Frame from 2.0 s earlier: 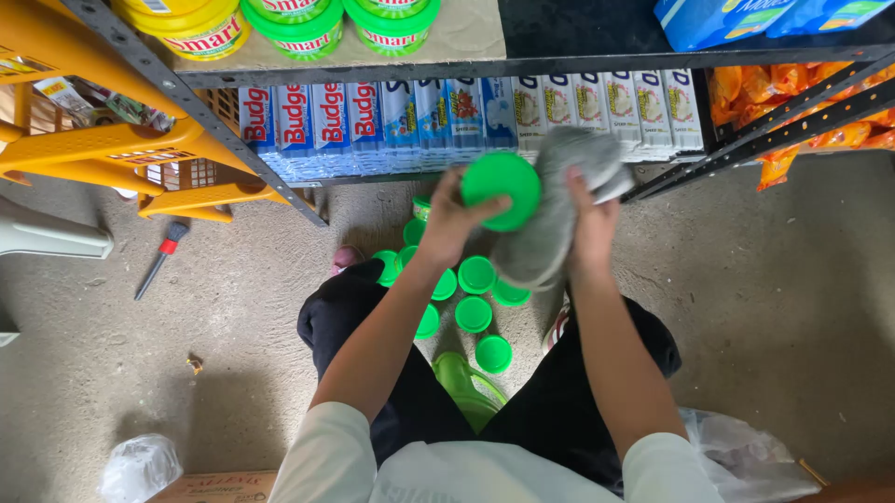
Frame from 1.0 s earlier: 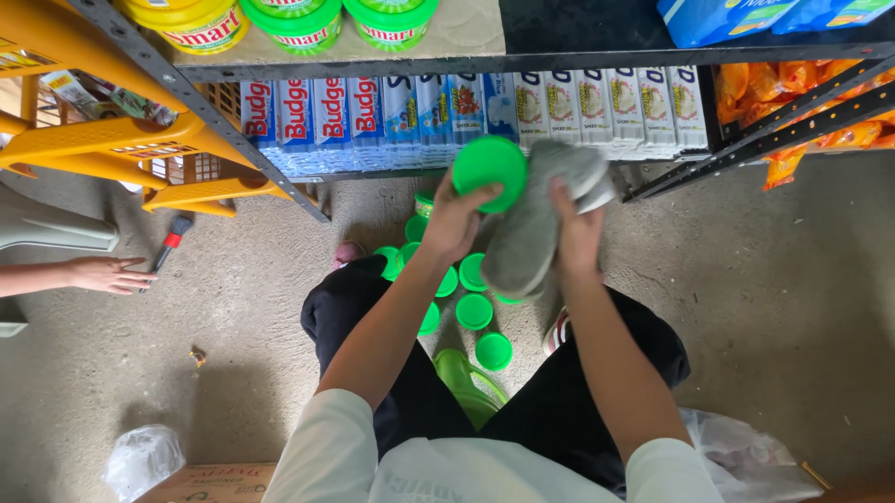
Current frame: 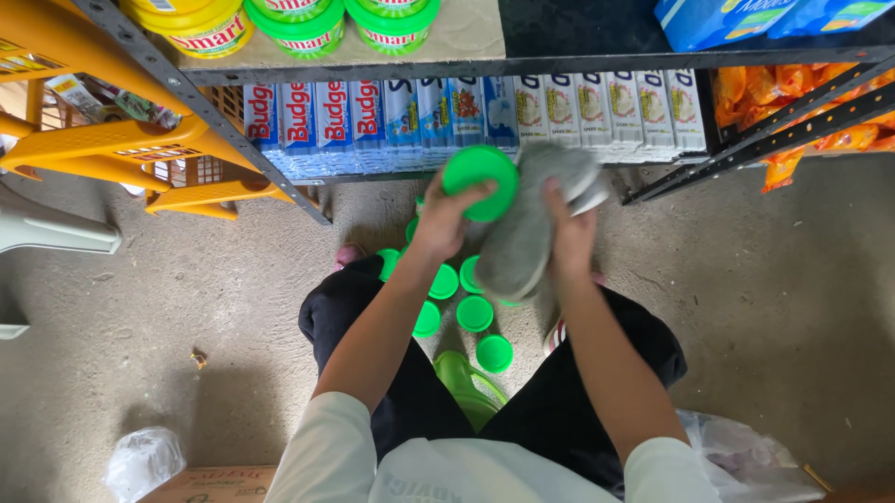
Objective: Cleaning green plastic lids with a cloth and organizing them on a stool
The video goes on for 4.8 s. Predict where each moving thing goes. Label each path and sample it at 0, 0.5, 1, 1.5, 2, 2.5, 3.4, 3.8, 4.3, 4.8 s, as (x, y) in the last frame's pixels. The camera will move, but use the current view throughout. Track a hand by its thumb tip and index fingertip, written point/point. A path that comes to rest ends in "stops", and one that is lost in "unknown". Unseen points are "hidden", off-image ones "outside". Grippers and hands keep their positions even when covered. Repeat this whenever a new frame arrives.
gray cloth: (531, 221) (531, 219) (519, 232) (510, 248) (493, 250) (576, 200) (569, 207) (531, 226) (531, 229) (520, 234)
green lidded tub: (480, 183) (477, 186) (469, 173) (469, 163) (460, 153) (506, 192) (495, 208) (479, 170) (490, 172) (473, 160)
left hand: (498, 189)/(472, 159) (489, 189)/(471, 160) (476, 170)/(451, 157) (482, 166)/(460, 147) (479, 160)/(466, 150) (525, 210)/(507, 171) (509, 217)/(495, 177) (494, 188)/(473, 160) (490, 181)/(483, 155) (469, 165)/(471, 146)
right hand: (545, 183)/(565, 172) (545, 187)/(568, 175) (519, 201)/(548, 181) (512, 210)/(532, 197) (486, 222)/(509, 198) (599, 161)/(601, 161) (575, 183)/(589, 173) (541, 198)/(557, 187) (551, 196)/(569, 180) (532, 199)/(551, 180)

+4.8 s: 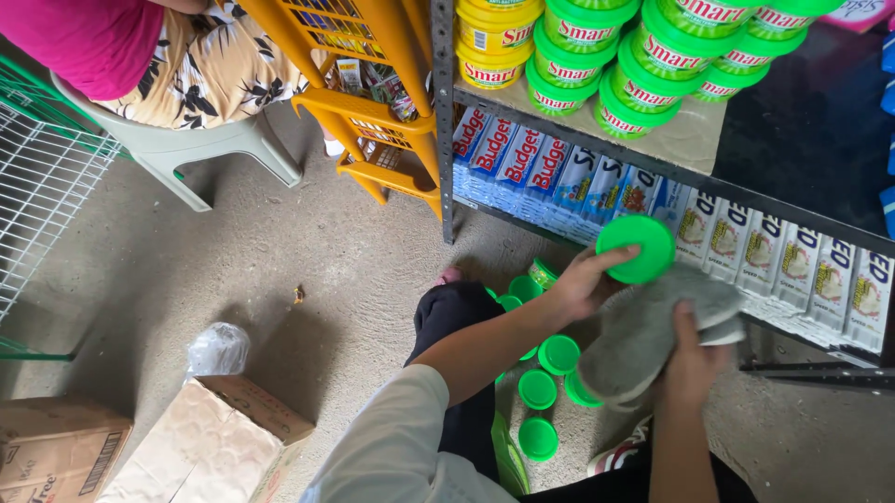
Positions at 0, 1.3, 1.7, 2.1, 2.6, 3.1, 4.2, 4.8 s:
gray cloth: (652, 331) (693, 330) (715, 326) (662, 326) (670, 321) (660, 332) (694, 318) (660, 339)
green lidded tub: (635, 249) (656, 283) (658, 289) (635, 264) (639, 266) (641, 265) (648, 275) (655, 245)
left hand: (632, 251)/(635, 237) (654, 286)/(656, 261) (654, 293)/(652, 264) (639, 267)/(637, 247) (642, 266)/(635, 242) (641, 268)/(634, 247) (648, 280)/(644, 253) (634, 236)/(642, 236)
right hand: (682, 305)/(706, 298) (739, 309)/(751, 308) (755, 306)/(767, 317) (698, 303)/(713, 298) (709, 303)/(722, 300) (698, 309)/(716, 299) (741, 300)/(755, 299) (675, 316)/(696, 309)

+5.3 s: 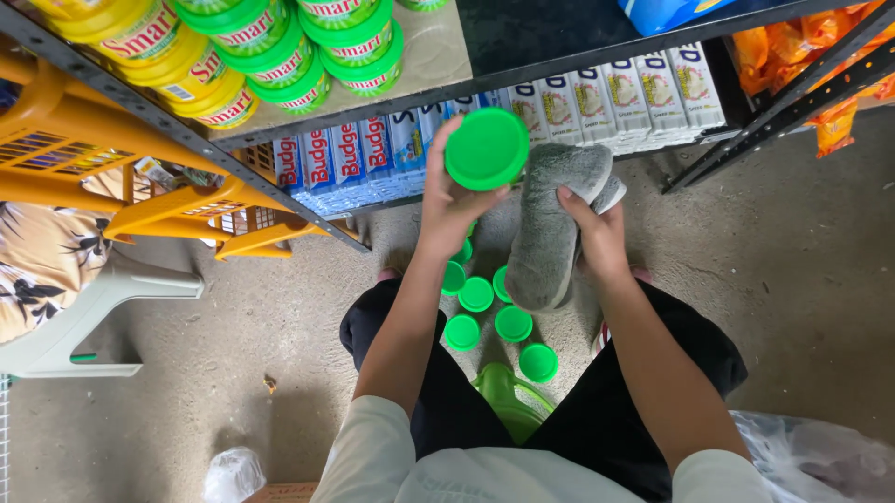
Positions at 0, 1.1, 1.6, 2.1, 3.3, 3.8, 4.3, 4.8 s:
gray cloth: (552, 224) (579, 216) (606, 199) (654, 207) (546, 224) (523, 221) (541, 221) (539, 215)
green lidded tub: (487, 149) (473, 33) hidden hidden (433, 45) stops
green lidded tub: hidden hidden hidden (521, 275) (495, 212) (477, 180) (483, 184) (501, 169)
left hand: (501, 192)/(450, 121) (468, 64)/(452, 33) (501, 71)/(465, 58) (521, 311)/(520, 265) (494, 204)/(494, 177) (479, 174)/(477, 156) (493, 186)/(486, 159) (484, 166)/(480, 157)
right hand: (555, 189)/(571, 174) (586, 183)/(591, 168) (624, 169)/(627, 157) (695, 163)/(718, 154) (554, 184)/(566, 161) (526, 188)/(545, 170) (542, 185)/(567, 165) (541, 181)/(568, 162)

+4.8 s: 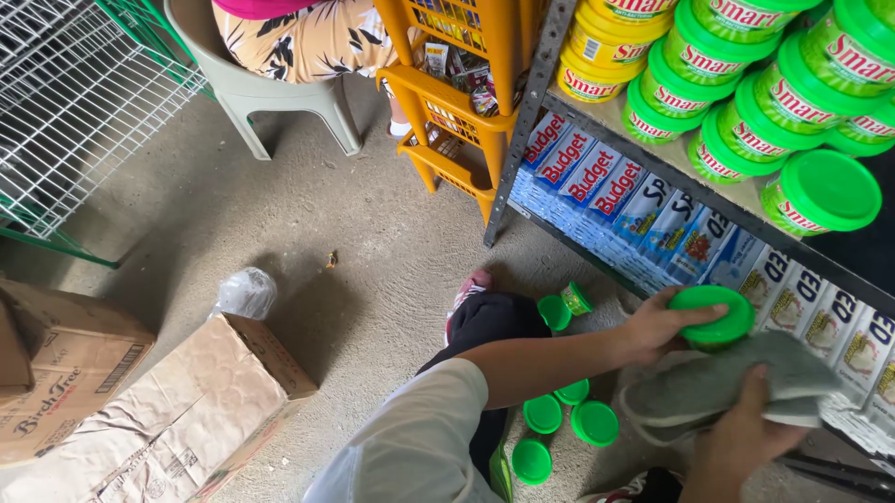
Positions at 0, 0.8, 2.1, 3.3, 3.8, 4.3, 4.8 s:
gray cloth: (724, 387) (737, 399) (712, 385) (771, 403) (783, 412) (757, 402) (726, 389)
green lidded tub: (710, 317) (708, 341) (712, 301) (714, 356) (726, 355) (715, 335) (698, 313)
left hand: (718, 308)/(695, 290) (719, 352)/(689, 303) (721, 313)/(706, 272) (730, 376)/(740, 327) (736, 380)/(748, 321) (731, 347)/(719, 303) (707, 318)/(706, 291)
right hand: (762, 368)/(803, 378) (785, 385)/(821, 389) (762, 371)/(780, 374) (828, 389)/(829, 391) (843, 402)/(845, 405) (805, 391)/(824, 396) (743, 372)/(770, 375)

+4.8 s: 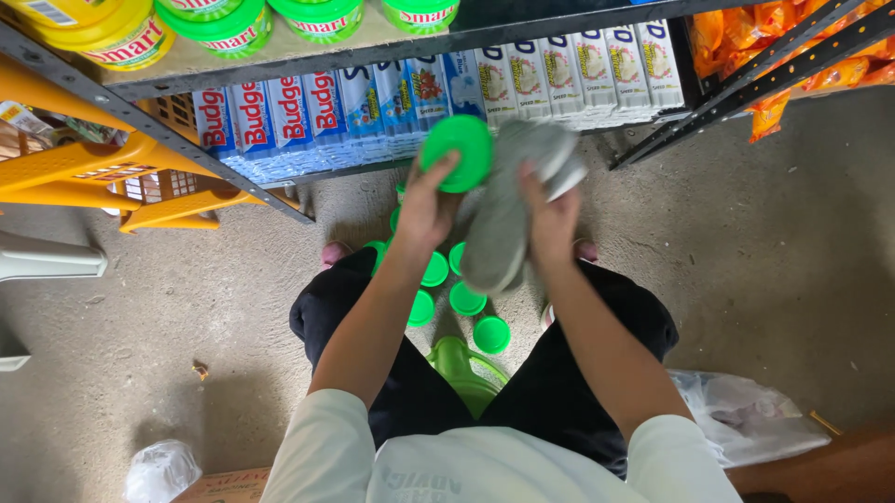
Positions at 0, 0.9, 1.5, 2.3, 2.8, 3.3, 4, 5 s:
gray cloth: (515, 200) (563, 169) (500, 204) (493, 217) (575, 174) (570, 176) (585, 209) (572, 214)
green lidded tub: (456, 154) (484, 167) (450, 147) (434, 124) (510, 189) (450, 139) outside outside
left hand: (459, 156)/(445, 130) (494, 175)/(474, 137) (446, 137)/(436, 113) (454, 139)/(405, 96) (523, 219)/(525, 162) (435, 153)/(442, 129) outside outside
right hand: (513, 177)/(531, 159) (575, 134)/(592, 129) (494, 192)/(517, 168) (486, 202)/(499, 181) (571, 138)/(590, 137) (581, 131)/(592, 131) (597, 168)/(602, 150) (575, 180)/(589, 153)

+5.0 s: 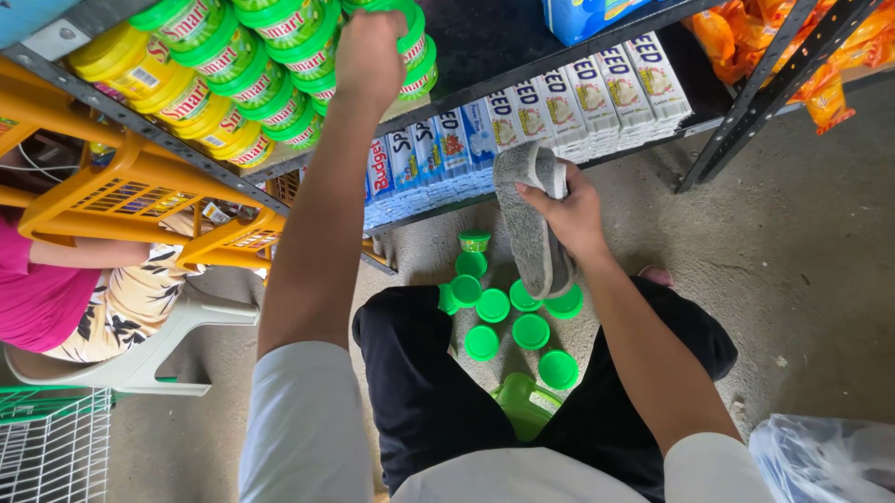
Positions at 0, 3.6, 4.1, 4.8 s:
gray cloth: (531, 217) (597, 211) (505, 214) (484, 206)
green lidded tub: (397, 31) hidden hidden (382, 66)
small green lidded tub: (558, 369) (559, 343) (458, 209) (456, 196)
left hand: (381, 59)/(401, 34) (554, 341)/(542, 333) (460, 201)/(462, 198) (442, 180)/(452, 174)
right hand: (522, 187)/(539, 166) (581, 177)/(602, 171) (500, 183)/(525, 170) (473, 181)/(491, 164)

